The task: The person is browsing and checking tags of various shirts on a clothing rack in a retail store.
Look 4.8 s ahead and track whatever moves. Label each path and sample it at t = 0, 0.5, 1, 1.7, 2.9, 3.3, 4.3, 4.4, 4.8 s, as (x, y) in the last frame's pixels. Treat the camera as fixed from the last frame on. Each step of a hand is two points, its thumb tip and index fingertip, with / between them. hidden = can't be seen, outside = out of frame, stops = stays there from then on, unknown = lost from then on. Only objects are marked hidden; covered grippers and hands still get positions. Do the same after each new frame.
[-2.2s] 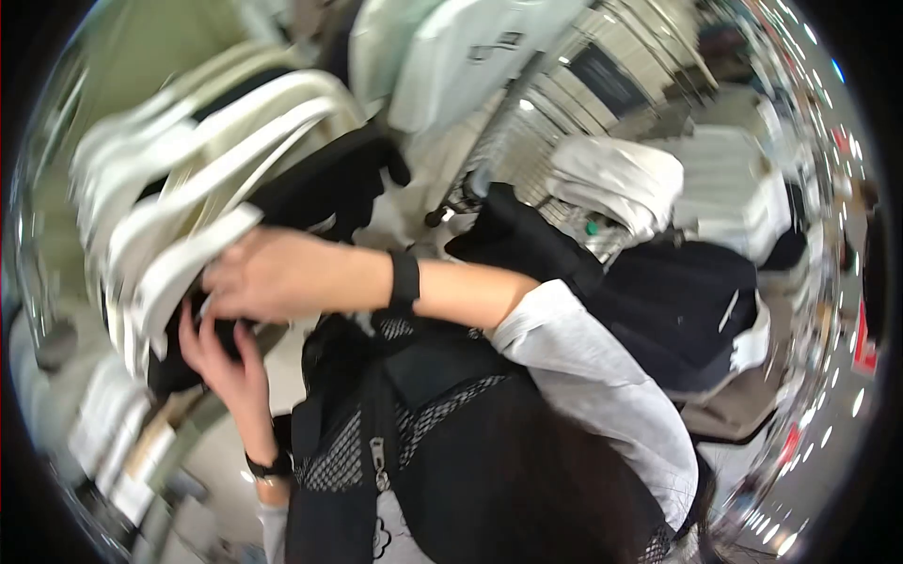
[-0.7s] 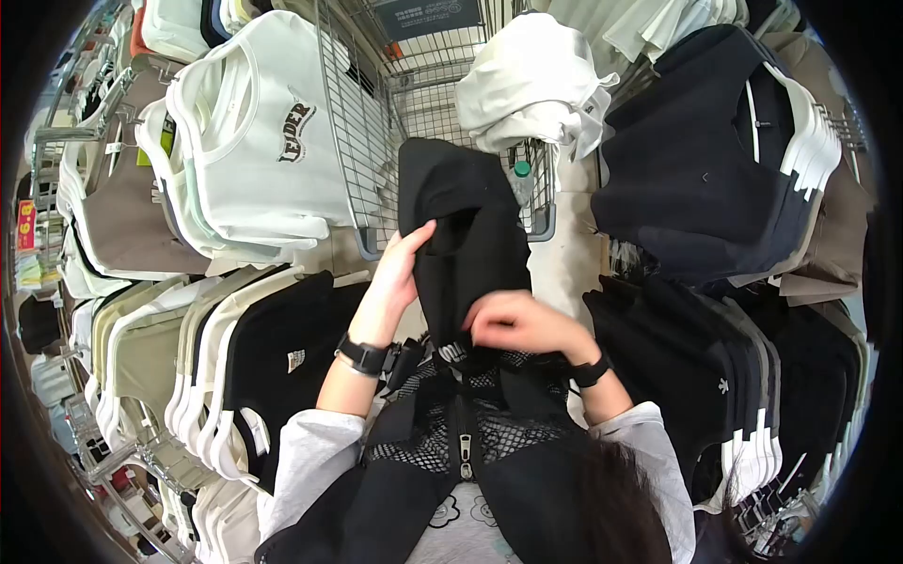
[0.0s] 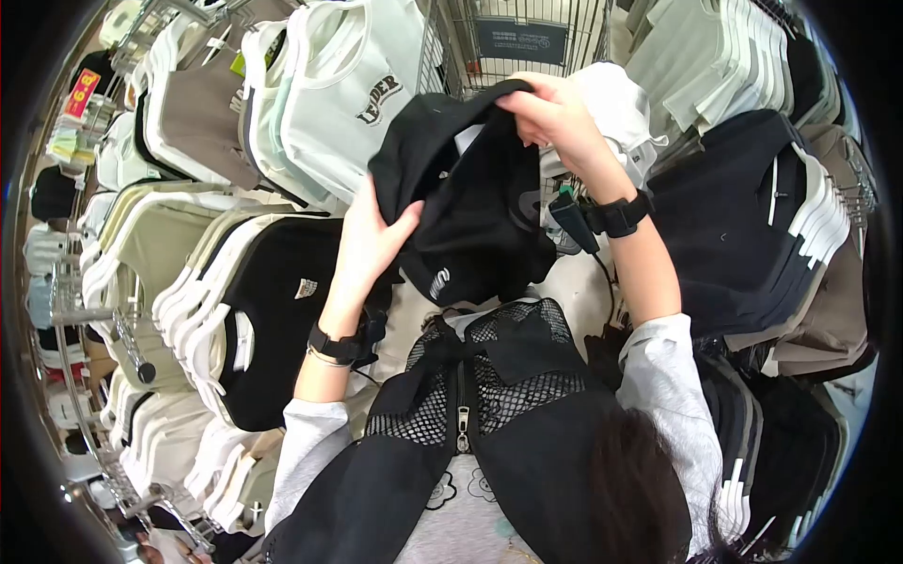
black shirt with white script logo: (463, 197) (458, 254) (463, 264) (382, 198) (406, 175) (282, 336) (223, 434) (237, 434) (259, 405)
white plastic hanger: hidden hidden hidden hidden hidden hidden (163, 297) (160, 263) (366, 203)
left hand: (416, 214)/(400, 183) (447, 145)/(440, 118) (349, 216)/(319, 205) (247, 145)/(270, 143) (278, 102)/(287, 104) (269, 311)/(268, 301) (264, 413)/(239, 403) (265, 416)/(241, 404) (253, 371)/(232, 359)
right hand: (515, 90)/(516, 102) (446, 149)/(476, 93) (549, 165)/(524, 146) (493, 16)/(464, 13) (479, 3)/(479, 10) (408, 308)/(399, 300) (166, 300)/(167, 279) (165, 268)/(166, 247) (364, 236)/(376, 199)

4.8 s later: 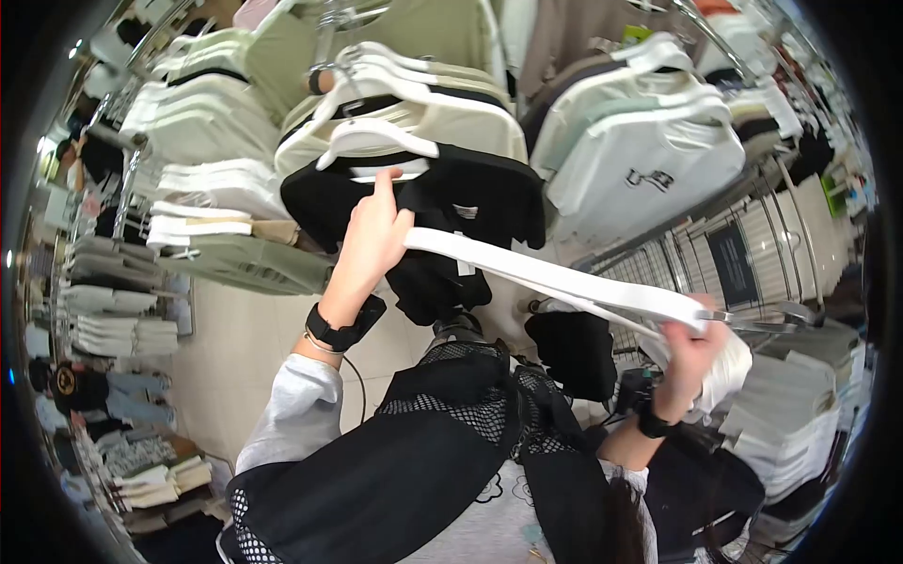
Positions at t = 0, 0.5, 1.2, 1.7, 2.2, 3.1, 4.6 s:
black shirt with white script logo: (435, 282) (519, 273) (609, 284) (612, 265) (628, 273) (625, 286) (623, 311)
white plastic hanger: (677, 310) (660, 331) (756, 275) (794, 254) (791, 207) (660, 36) (628, 132)
left hand: (402, 212)/(395, 177) (542, 199)/(547, 165) (684, 257)/(678, 222) (730, 240)/(712, 193) (728, 211)/(707, 187) (629, 105)/(601, 110) (583, 152)/(566, 130)
right hand: (661, 325)/(673, 308) (644, 342)/(656, 335) (765, 298)/(796, 313) (592, 278)/(598, 242) (735, 260)/(740, 255) (742, 347)/(741, 345) (766, 391)/(766, 383)

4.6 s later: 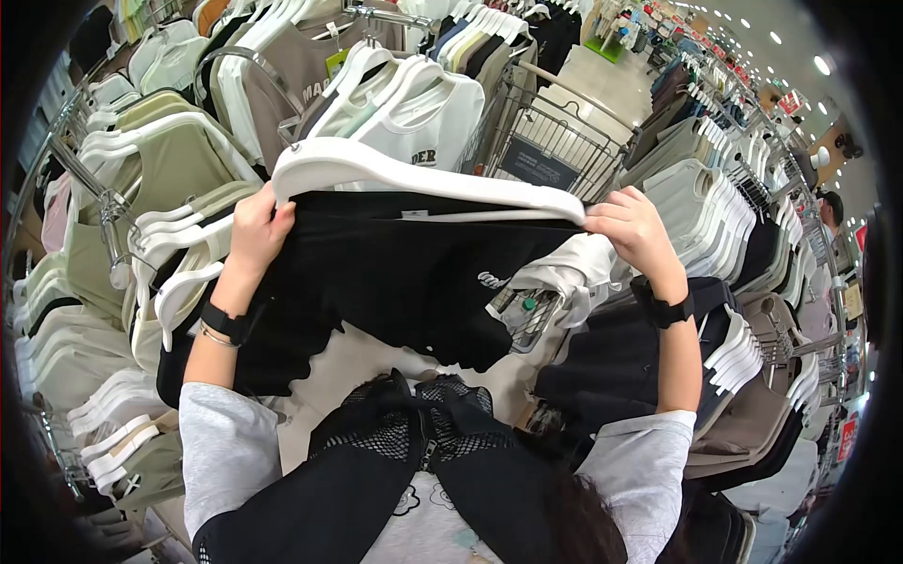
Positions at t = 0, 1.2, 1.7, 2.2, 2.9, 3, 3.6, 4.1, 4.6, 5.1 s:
black shirt with white script logo: (416, 282) (385, 326) (371, 303) (338, 291) (245, 249) (236, 247) (191, 353) stops
white plastic hanger: (317, 164) (434, 219) (460, 163) (263, 199) (175, 271) (167, 276) (166, 266) stops
metal shopping cart: (543, 162) (543, 162) (543, 162) (543, 162) (543, 162) (543, 162) (543, 162) (543, 162) (492, 227) (436, 274)
black chest-patch T-shirt on hanger: (268, 345) (268, 345) (265, 323) (275, 330) (265, 344) (262, 341) (259, 312) (253, 324) stops
left hand: (304, 201)/(287, 194) (279, 299)/(256, 280) (185, 307)/(166, 303) (183, 324)/(179, 312) (176, 329)/(160, 312) (166, 333)/(147, 319) (175, 331)/(158, 323) (252, 509)/(241, 508) (211, 506)/(209, 504) (135, 480)/(129, 482)
right hand: (600, 228)/(592, 224) (471, 246)/(476, 227) (509, 188)/(518, 173) (295, 196)/(314, 174) (185, 265)/(187, 258) (181, 254)/(178, 250) (217, 262)/(197, 232) (428, 279)/(441, 250) (430, 329)/(444, 322) (400, 370)/(417, 361)

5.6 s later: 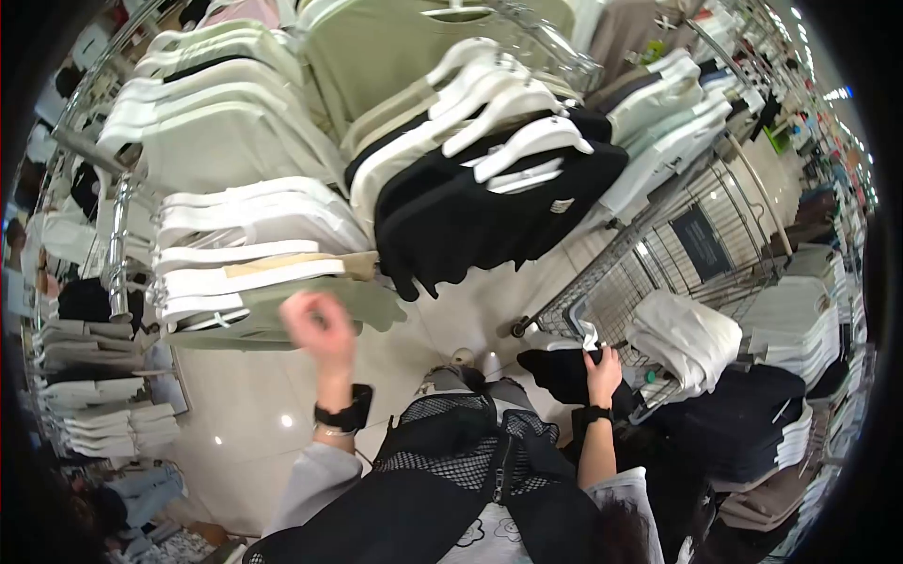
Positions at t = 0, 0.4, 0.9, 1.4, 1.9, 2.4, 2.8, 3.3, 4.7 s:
black T-shirt with chest patch and tag: (562, 374) (562, 374) (562, 374) (562, 374) (562, 374) (562, 374) (562, 374) (562, 374) (434, 491)
metal shopping cart: (670, 268) (648, 267) (653, 266) (649, 282) (644, 298) (614, 288) (653, 351) stops
black chest-patch T-shirt on hanger: (501, 219) (519, 216) (501, 222) stops
olive green shirt on hanger: (275, 317) (275, 317) (275, 317) (275, 317) (275, 317) (290, 324) (289, 330) (278, 336) (278, 336)
left hand: (324, 297)/(316, 296) (446, 251)/(430, 236) (461, 217)/(413, 158) (421, 248)/(416, 223) (224, 323)/(215, 315) (230, 317)/(237, 311) (248, 336)/(223, 277) (227, 339)/(224, 338) (428, 529)/(441, 524)
right hand: (586, 355)/(602, 350) (575, 370)/(589, 363) (568, 381)/(581, 373) (567, 380)/(576, 373) (559, 378)/(569, 374) (533, 373)/(547, 373) (321, 322)/(316, 302) (493, 367)/(528, 360) (480, 486)/(487, 477)

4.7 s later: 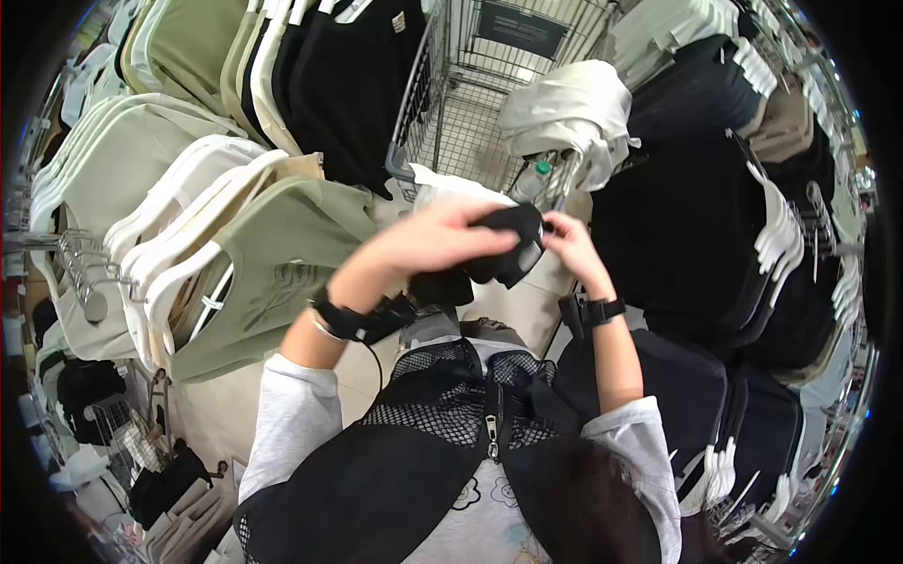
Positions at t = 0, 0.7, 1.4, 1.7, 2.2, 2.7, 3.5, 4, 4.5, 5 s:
black T-shirt with chest patch and tag: (494, 251) (472, 182) (470, 151) (467, 149) (518, 202) (441, 248) (428, 230) (401, 228) (395, 225) (384, 222)
white plastic hanger: hidden hidden hidden hidden (145, 257) (145, 257) (125, 124) (423, 10) (423, 25) (398, 59)
left hand: (511, 238)/(519, 234) (440, 171)/(438, 164) (395, 69)/(400, 87) (384, 34)/(391, 53) (343, 260)/(341, 250) (279, 365)/(266, 328) (265, 313)/(253, 296) (229, 240)/(222, 255) (226, 240)/(213, 225) (211, 234)/(195, 211)
right hand: (535, 236)/(532, 226) (698, 210)/(684, 197) (622, 99)/(607, 107) (578, 46)/(568, 58) (491, 83)/(510, 95) (248, 175)/(245, 174) (152, 110)/(172, 103) (445, 21)/(451, 28) (438, 42)/(442, 51) (410, 71)/(405, 74)

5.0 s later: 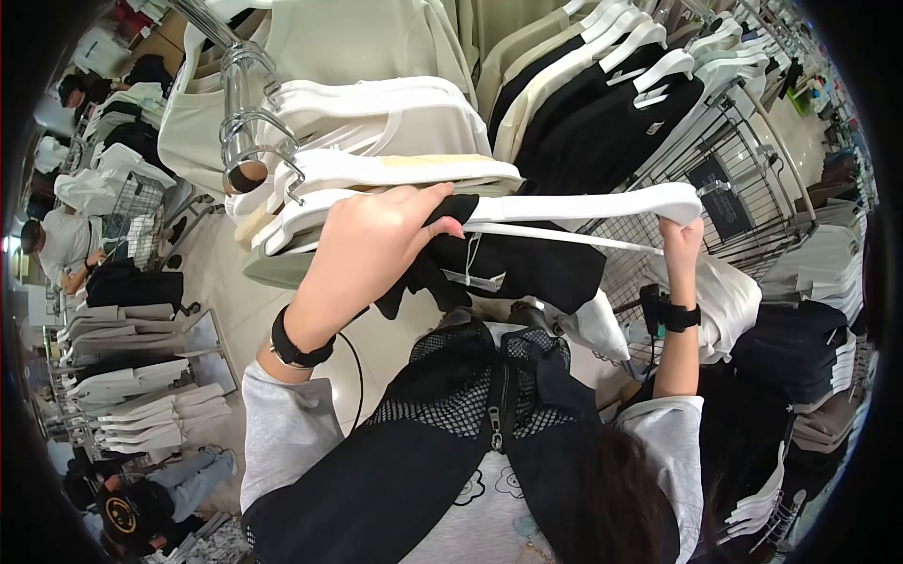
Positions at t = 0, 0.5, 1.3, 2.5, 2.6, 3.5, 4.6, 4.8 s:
black T-shirt with chest patch and tag: (508, 261) (533, 268) (494, 248) (459, 242) (469, 241) (490, 270) (476, 239) (468, 239)
white plastic hanger: (670, 203) (640, 212) (647, 190) (336, 133) (354, 151) (367, 240) (554, 186) (549, 191)
left hand: (449, 229)/(449, 189) (503, 235)/(503, 182) (470, 214)/(444, 173) (328, 217)/(293, 176) (347, 224)/(307, 183) (362, 282)/(355, 242) (502, 288)/(498, 274) (537, 291)/(524, 255)
right hand: (663, 211)/(658, 210) (629, 220)/(625, 218) (632, 196)/(629, 184) (633, 190)/(631, 179) (647, 189)/(642, 181) (687, 236)/(690, 228) (571, 214)/(555, 209) (564, 217)/(555, 209)

